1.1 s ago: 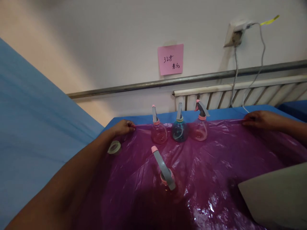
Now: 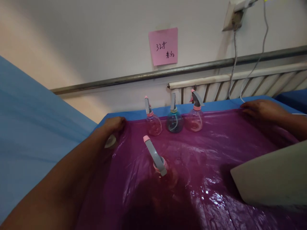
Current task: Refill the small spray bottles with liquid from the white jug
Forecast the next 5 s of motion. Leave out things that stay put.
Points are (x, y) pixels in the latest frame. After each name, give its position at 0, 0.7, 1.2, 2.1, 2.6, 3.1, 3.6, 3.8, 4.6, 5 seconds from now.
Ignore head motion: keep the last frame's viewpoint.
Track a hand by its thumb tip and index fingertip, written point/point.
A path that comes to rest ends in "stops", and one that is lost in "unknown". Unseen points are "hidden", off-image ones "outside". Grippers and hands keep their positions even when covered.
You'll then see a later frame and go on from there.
clear pink spray bottle: (166, 177) (166, 177) (166, 177) (166, 177) (172, 176) (172, 178) (170, 202) (170, 202) (170, 202) (176, 178)
grey and pink trigger spray head: (156, 157) (156, 157) (156, 157) (156, 157) (172, 153) (171, 155) (169, 157) stops
left hand: (123, 125)/(125, 123) (87, 191)/(92, 170) (50, 216)/(60, 193) (166, 181)/(158, 152) (179, 185)/(172, 160) (176, 186)/(160, 155) (148, 202)/(149, 215) (145, 199)/(150, 218) (149, 197)/(155, 204) (184, 188)/(165, 159)

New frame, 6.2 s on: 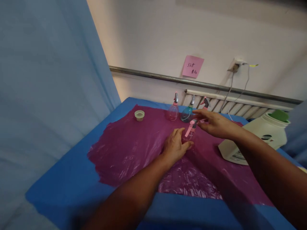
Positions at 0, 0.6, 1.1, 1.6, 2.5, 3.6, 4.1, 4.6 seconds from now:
grey and pink trigger spray head: (192, 125) (193, 126) (193, 126) (193, 126) (193, 126) (201, 113) (136, 151) (129, 149)
right hand: (196, 124)/(190, 118) (190, 129)/(190, 127) (189, 129)/(190, 126) (190, 128)/(192, 126) (189, 129)/(191, 126) (196, 116)/(198, 109) (136, 145)/(133, 147) (138, 151)/(130, 146)

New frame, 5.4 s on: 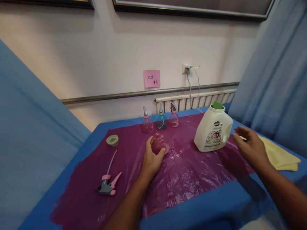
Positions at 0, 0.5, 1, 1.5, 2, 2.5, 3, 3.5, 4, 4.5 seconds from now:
clear pink spray bottle: (159, 144) (162, 146) (164, 146) (164, 145) (164, 145) (164, 146) (165, 147) stops
white jug with green spout: (214, 129) (214, 129) (215, 129) (208, 129) (206, 130) (205, 133) (205, 133) (204, 132) (205, 130) (206, 128)
left hand: (163, 148)/(153, 137) (166, 151)/(157, 139) (166, 152)/(158, 140) (167, 152)/(158, 140) (167, 152)/(157, 140) (167, 152)/(158, 140) (167, 153)/(159, 140) (167, 153)/(160, 140) (169, 153)/(162, 139) (169, 153)/(162, 138)

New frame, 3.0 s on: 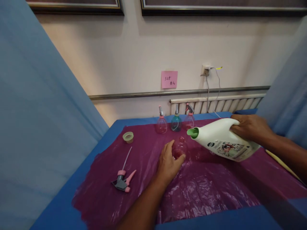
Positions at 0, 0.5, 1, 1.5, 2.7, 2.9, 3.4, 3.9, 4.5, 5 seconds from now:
white jug with green spout: (226, 139) (226, 137) (228, 135) (229, 134) (231, 132) stops
right hand: (229, 125)/(230, 125) (229, 123)/(230, 124) (230, 121)/(232, 121) (229, 119)/(233, 118) (230, 116)/(234, 116) stops

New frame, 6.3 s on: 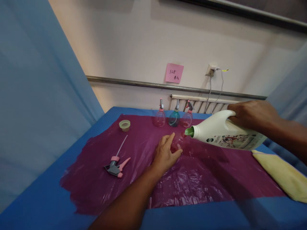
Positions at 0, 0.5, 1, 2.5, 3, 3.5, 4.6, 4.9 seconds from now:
white jug with green spout: (228, 131) (228, 131) (228, 131) (228, 131) (229, 131) (228, 131) (221, 136) (220, 135)
right hand: (230, 116)/(233, 117) (230, 116)/(233, 117) (230, 116)/(233, 117) (230, 116)/(233, 117) (230, 116)/(233, 117) (230, 116)/(234, 116) (226, 123)/(228, 123) (227, 125)/(226, 124)

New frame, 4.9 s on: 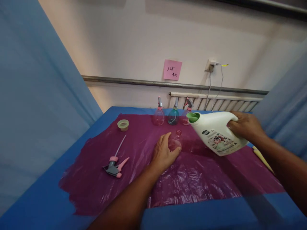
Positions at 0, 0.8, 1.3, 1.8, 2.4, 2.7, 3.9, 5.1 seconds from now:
grey and pink trigger spray head: (113, 169) (113, 169) (113, 169) (110, 176) (151, 117) (202, 101) (181, 129) (176, 127)
white jug with green spout: (219, 132) (225, 130) stops
right hand: (227, 122)/(226, 121) (230, 133)/(231, 130) unknown

